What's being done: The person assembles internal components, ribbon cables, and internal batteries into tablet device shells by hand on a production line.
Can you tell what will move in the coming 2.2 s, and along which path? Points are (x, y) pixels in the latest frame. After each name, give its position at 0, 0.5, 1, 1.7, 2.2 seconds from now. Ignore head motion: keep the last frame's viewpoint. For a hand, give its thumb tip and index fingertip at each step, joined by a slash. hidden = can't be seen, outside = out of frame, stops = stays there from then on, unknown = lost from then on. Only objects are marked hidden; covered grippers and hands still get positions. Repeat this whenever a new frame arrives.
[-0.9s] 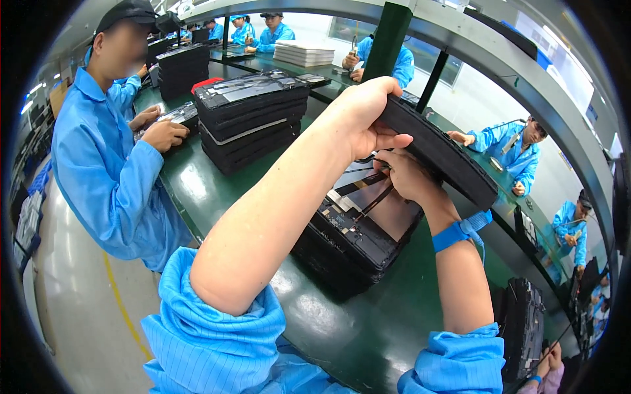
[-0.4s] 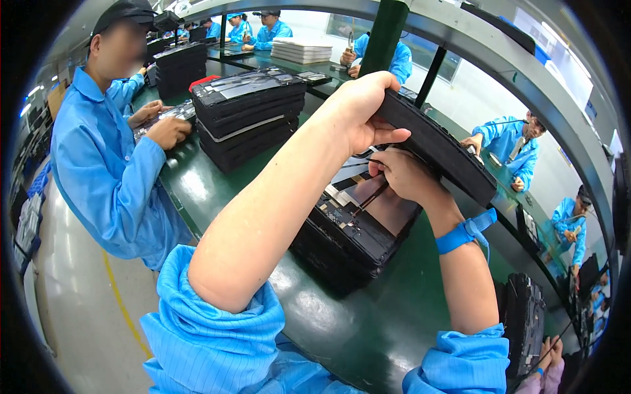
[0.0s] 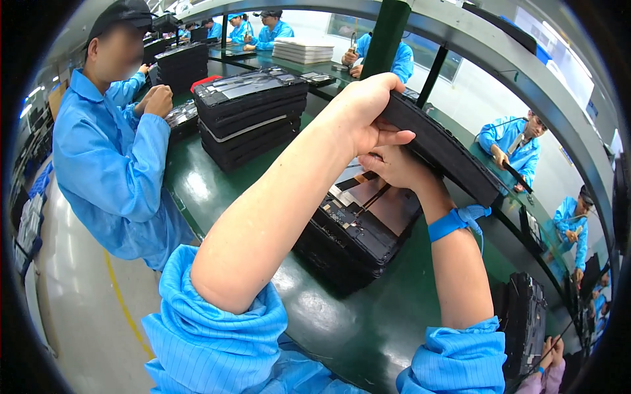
open tablet shell on black foam tray: (445, 149) (441, 146) (442, 147) (427, 176) (477, 247)
thin black pick tool: hidden hidden hidden (481, 251) (497, 314)
left hand: (403, 83)/(405, 95) (403, 81)/(404, 93) (409, 85)/(405, 94) (383, 124)/(380, 128) (430, 282)/(420, 257)
right hand: (358, 159)/(361, 157) (375, 148)/(377, 152) (400, 176)/(394, 179) (473, 240)/(452, 236) (498, 310)/(472, 301)

